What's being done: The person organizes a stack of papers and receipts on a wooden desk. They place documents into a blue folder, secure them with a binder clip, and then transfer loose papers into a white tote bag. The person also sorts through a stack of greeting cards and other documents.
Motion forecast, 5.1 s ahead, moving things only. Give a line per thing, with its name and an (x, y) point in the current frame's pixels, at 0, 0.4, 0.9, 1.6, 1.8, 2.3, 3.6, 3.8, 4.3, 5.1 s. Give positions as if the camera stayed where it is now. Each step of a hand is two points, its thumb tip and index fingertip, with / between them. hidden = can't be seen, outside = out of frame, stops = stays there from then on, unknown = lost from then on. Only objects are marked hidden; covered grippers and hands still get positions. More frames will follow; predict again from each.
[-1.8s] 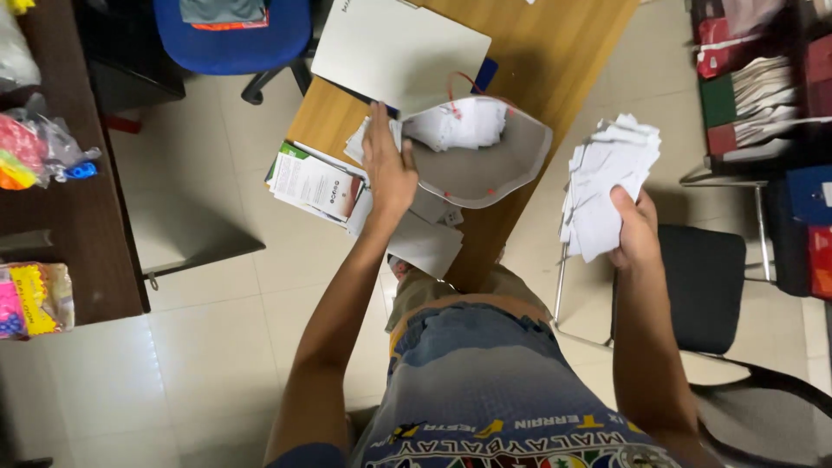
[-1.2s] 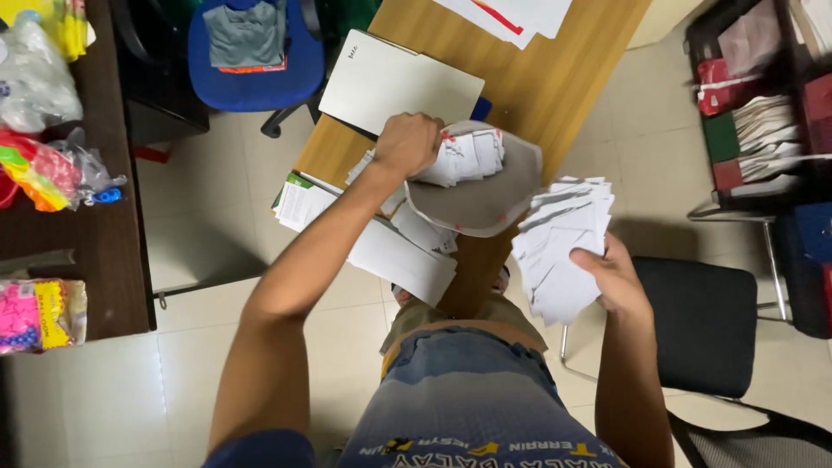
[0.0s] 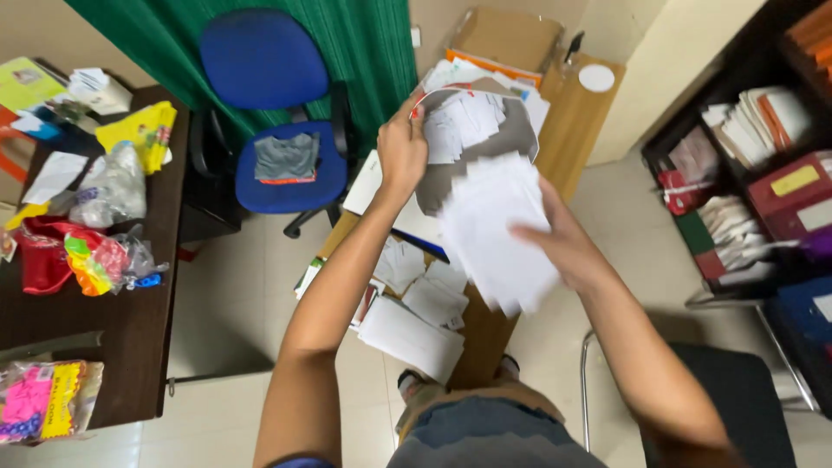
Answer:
white tote bag with red handles: (474, 137) (493, 186) (515, 181) (510, 185) (516, 208) (509, 225) (352, 363) (350, 352) stops
thick stack of white paper slips: (498, 231) (488, 196) (482, 175) (490, 181) (487, 204) (489, 220) (359, 349) (352, 340) (348, 336) (353, 342)
pile of white receipts: (419, 279) (419, 279) (419, 279) (419, 279) (419, 279) (419, 279) (461, 270) (456, 252) (473, 262) (476, 272)
left hand: (420, 107)/(421, 91) (439, 159)/(442, 145) (458, 152)/(461, 126) (460, 136)/(464, 120) (472, 144)/(474, 136) (443, 195)/(444, 193) (296, 362)/(299, 368) (293, 354)/(297, 359) (293, 349)/(297, 343) (296, 353)/(302, 341)
right hand: (511, 232)/(525, 174) (491, 174)/(523, 154) (485, 149)/(535, 137) (497, 179)/(483, 150) (488, 198)/(476, 179) (519, 247)/(505, 234) (472, 259)/(467, 243) (471, 250)/(471, 247) (496, 271)/(489, 268) (493, 279)/(485, 265)

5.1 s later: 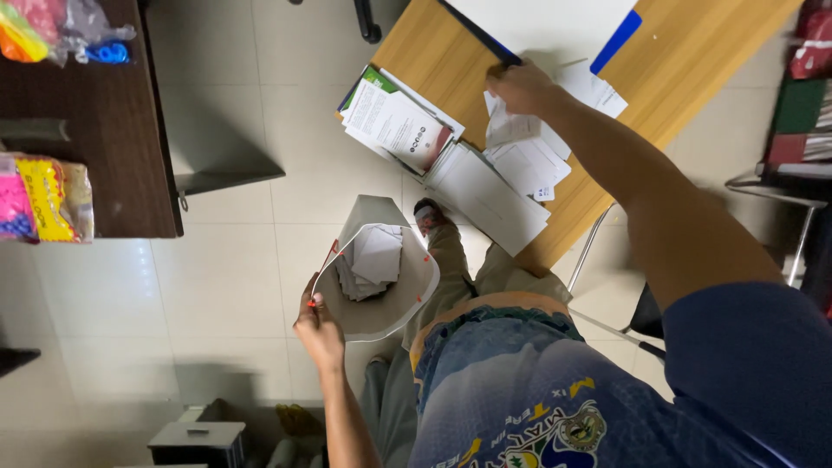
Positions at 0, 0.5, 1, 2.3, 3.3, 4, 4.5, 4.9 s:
white tote bag with red handles: (374, 270) (378, 268) (380, 269) (386, 265) (397, 268) (400, 266) (386, 270) (388, 265)
thick stack of white paper slips: (374, 256) (383, 252) (388, 252) (392, 249) (401, 250) (401, 252) (393, 254) (388, 251)
pile of white receipts: (523, 140) (558, 83) (557, 104) (552, 134) (572, 132) (514, 144) (516, 143) (534, 133)
left hand: (316, 293)/(315, 275) (316, 290)/(316, 276) (319, 287)/(321, 279) (331, 285)/(331, 273) (343, 289)/(343, 276) (344, 282)/(343, 269) (334, 289)/(334, 278) (332, 283)/(332, 275)
right hand: (509, 110)/(495, 91) (566, 81)/(575, 59) (549, 98)/(603, 60) (569, 105)/(557, 107) (596, 133)/(598, 113) (503, 169)/(525, 114) (510, 168)/(533, 123) (529, 150)/(542, 116)

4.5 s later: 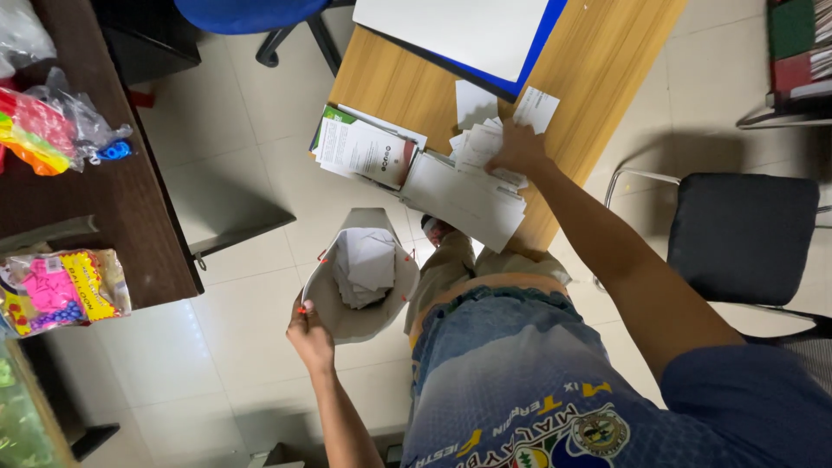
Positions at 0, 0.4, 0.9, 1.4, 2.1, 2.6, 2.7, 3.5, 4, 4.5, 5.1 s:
white tote bag with red handles: (361, 279) (362, 274) (325, 297) (314, 239) (284, 132) (239, 150) (238, 137) (268, 331) (294, 359) (269, 311) (306, 324)
thick stack of white paper slips: (368, 263) (362, 260) (341, 277) (285, 226) (263, 150) hidden hidden hidden hidden hidden hidden
pile of white receipts: (484, 149) (497, 139) (528, 109) (556, 62) (215, 125) (257, 93) (248, 117) (269, 323) (307, 347) (274, 298) (309, 317)
small bunch of white paper slips: hidden hidden (308, 253) (308, 253) (308, 253) (308, 253) (308, 253) (465, 163) (476, 194) (482, 199) (492, 187)
left hand: (307, 300)/(309, 289) (305, 294)/(306, 286) (252, 316)/(256, 306) (187, 215)/(188, 188) (118, 46)/(129, 36) (80, 76)/(85, 39) (68, 76)/(71, 42) (183, 353)/(187, 345) (217, 381)/(222, 378) (193, 341)/(194, 327) (235, 343)/(240, 328)
right hand: (487, 173)/(509, 128) (504, 155)/(517, 121) (524, 120)/(524, 97) (560, 95)/(553, 52) (298, 167)/(296, 124) (242, 43)/(223, 29) (225, 59)/(198, 43) (480, 188)/(488, 169) (469, 225)/(462, 194) (507, 180)/(519, 143) (554, 191)/(557, 160)

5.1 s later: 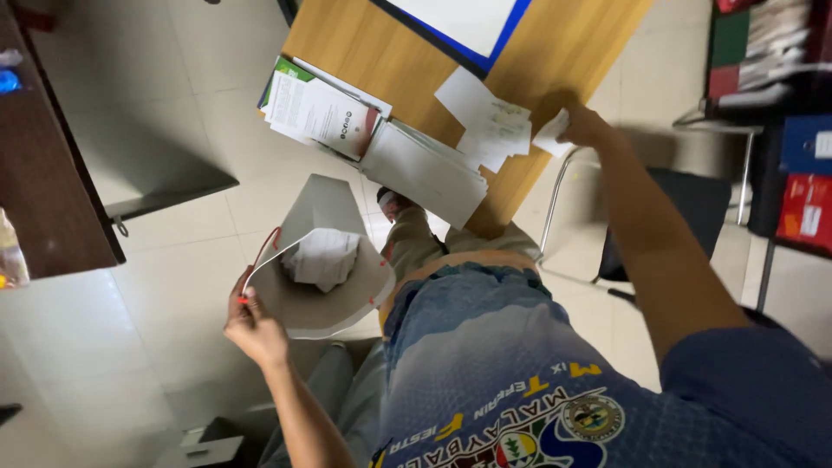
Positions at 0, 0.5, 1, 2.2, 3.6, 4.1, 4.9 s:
white tote bag with red handles: (318, 264) (343, 246) (353, 262) (358, 260) (367, 246) (369, 249) (351, 259)
pile of white receipts: (321, 257) (342, 241) (359, 253) (362, 250) (366, 238) (366, 240) (354, 251)
small bunch of white paper slips: (497, 130) (486, 102) (465, 112) (457, 120) (459, 145) (459, 147) (453, 82)
left hand: (248, 282)/(250, 268) (283, 272)/(281, 257) (294, 281)/(294, 272) (304, 285)/(304, 273) (314, 265)/(313, 254) (314, 269)/(312, 258) (299, 288)/(298, 276)
right hand: (560, 135)/(565, 102) (514, 104)/(514, 96) (476, 135)/(494, 86) (461, 146)/(480, 112) (457, 169)/(479, 139) (457, 168)/(477, 143) (461, 97)/(456, 48)

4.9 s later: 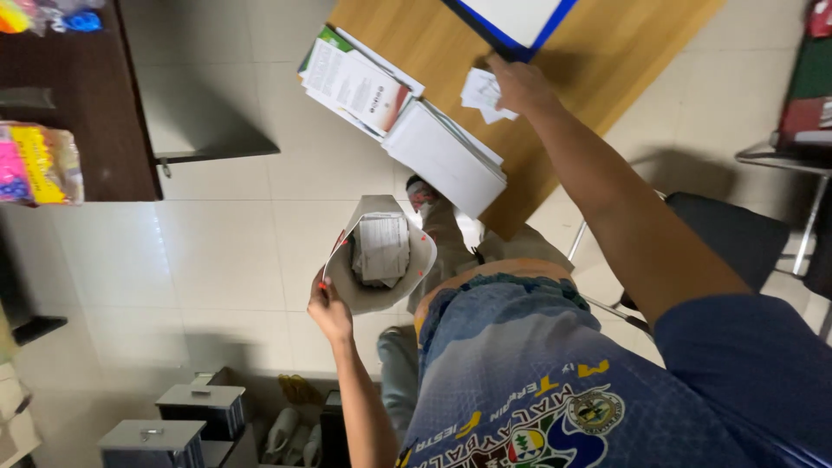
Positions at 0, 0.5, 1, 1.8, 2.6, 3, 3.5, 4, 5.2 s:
white tote bag with red handles: (377, 256) (313, 285) (427, 45) (536, 115) (511, 104) (494, 90) (427, 149) (436, 206) (483, 217)
pile of white receipts: (381, 248) (317, 274) (416, 53) (506, 138) (479, 107) (472, 98) (437, 152) (445, 206) (487, 202)
small bunch of white paper slips: (486, 95) (503, 117) (578, 155) (489, 91) hidden hidden hidden hidden hidden
left hand: (326, 279)/(326, 268) (203, 285)/(207, 266) (271, 16)/outside (478, 49)/(488, 29) (454, 109)/(440, 63) (410, 107)/(419, 75) (361, 161)/(377, 130) (363, 217)/(377, 182) (418, 201)/(432, 187)
right hand: (494, 108)/(492, 62) (513, 130)/(508, 93) (571, 161)/(569, 137) (497, 116)/(480, 99) (482, 143)/(464, 117) (610, 9)/outside (490, 132)/(482, 102) (537, 268)/(531, 257) (540, 200)/(514, 182)

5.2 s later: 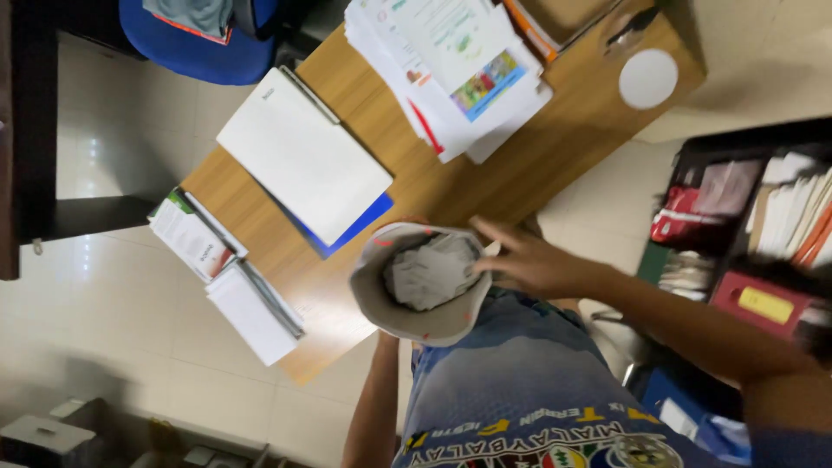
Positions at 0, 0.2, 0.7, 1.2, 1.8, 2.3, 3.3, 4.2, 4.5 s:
white tote bag with red handles: (422, 282) (419, 264) outside outside outside outside outside stops
pile of white receipts: (432, 270) (426, 259) (568, 14) hidden hidden hidden hidden hidden hidden
stack of white and blue folders: (306, 159) (306, 159) (306, 159) (306, 159) (306, 159) (306, 159) (358, 100) (380, 111) (405, 189)
left hand: (369, 252)/(384, 242) (379, 230)/(393, 219) (392, 132)/(407, 120) (453, 182)/(451, 179) (489, 181)/(480, 175) (494, 187)/(489, 181) (364, 183)/(352, 185) (369, 221)/(362, 212) (370, 218)/(354, 208)
right hand: (493, 286)/(476, 265) (481, 273)/(480, 260) (679, 11)/outside outside outside outside (429, 140)/(432, 103) (439, 166)/(435, 147) (450, 166)/(446, 158)

